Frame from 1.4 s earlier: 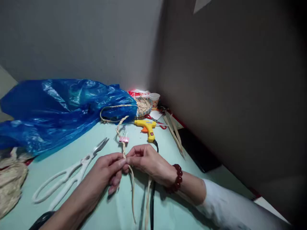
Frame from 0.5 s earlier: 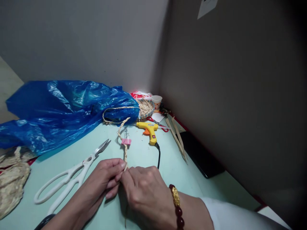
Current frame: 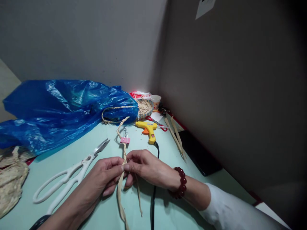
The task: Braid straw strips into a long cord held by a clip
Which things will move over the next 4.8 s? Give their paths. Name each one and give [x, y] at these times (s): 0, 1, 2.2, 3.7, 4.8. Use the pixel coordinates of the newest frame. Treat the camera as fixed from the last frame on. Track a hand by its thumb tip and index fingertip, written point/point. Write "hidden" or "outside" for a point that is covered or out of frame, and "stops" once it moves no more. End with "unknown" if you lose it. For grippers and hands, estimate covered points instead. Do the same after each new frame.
left hand: [133, 162]/[130, 175] [134, 184]/[135, 189] [129, 165]/[122, 174] [124, 167]/[121, 188] [131, 165]/[125, 173]
right hand: [120, 164]/[124, 170] [126, 165]/[124, 171] [134, 164]/[134, 171] [132, 165]/[132, 172] [131, 167]/[128, 176]

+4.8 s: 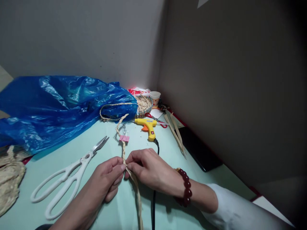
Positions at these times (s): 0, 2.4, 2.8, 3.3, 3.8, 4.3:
flat straw strip: [176, 130] [162, 154] [146, 175] [146, 181] [143, 184] [148, 183]
left hand: [130, 163]/[124, 171] [130, 162]/[123, 163] [125, 164]/[120, 156] [128, 165]/[127, 166] [127, 161]/[125, 172] [131, 167]/[130, 167]
right hand: [130, 165]/[128, 173] [146, 136]/[149, 139] [133, 172]/[137, 167] [137, 173]/[138, 182] [125, 173]/[139, 179] [129, 165]/[131, 167]

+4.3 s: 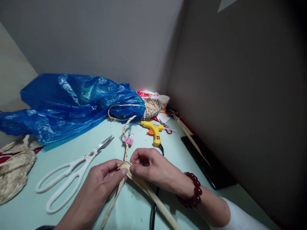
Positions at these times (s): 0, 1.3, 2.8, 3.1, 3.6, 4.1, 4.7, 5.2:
flat straw strip: [150, 193] [145, 201] [289, 79] [188, 135] [189, 137] stops
left hand: [133, 172]/[132, 172] [130, 171]/[125, 178] [129, 168]/[126, 178] [130, 167]/[127, 176] [131, 168]/[127, 171] [128, 169]/[122, 170] [120, 173]/[117, 169] [129, 167]/[127, 163]
right hand: [132, 169]/[134, 171] [129, 173]/[130, 175] [286, 27]/[268, 31] [176, 105]/[174, 101] [128, 172]/[128, 173] [136, 162]/[138, 166] [139, 156]/[140, 159] [136, 162]/[138, 168]

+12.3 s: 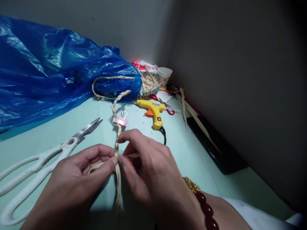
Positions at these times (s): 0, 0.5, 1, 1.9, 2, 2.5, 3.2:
right hand: [124, 159]/[115, 150] [123, 160]/[118, 172] [127, 158]/[120, 162] [128, 158]/[128, 164] [128, 159]/[129, 165] [124, 163]/[124, 174] [113, 156]/[114, 162]

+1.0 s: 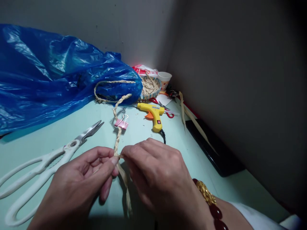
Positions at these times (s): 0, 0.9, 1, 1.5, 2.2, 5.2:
right hand: [129, 160]/[122, 164] [129, 160]/[129, 166] [129, 161]/[130, 166] [126, 164]/[126, 175] [115, 158]/[116, 164] [126, 166]/[124, 173]

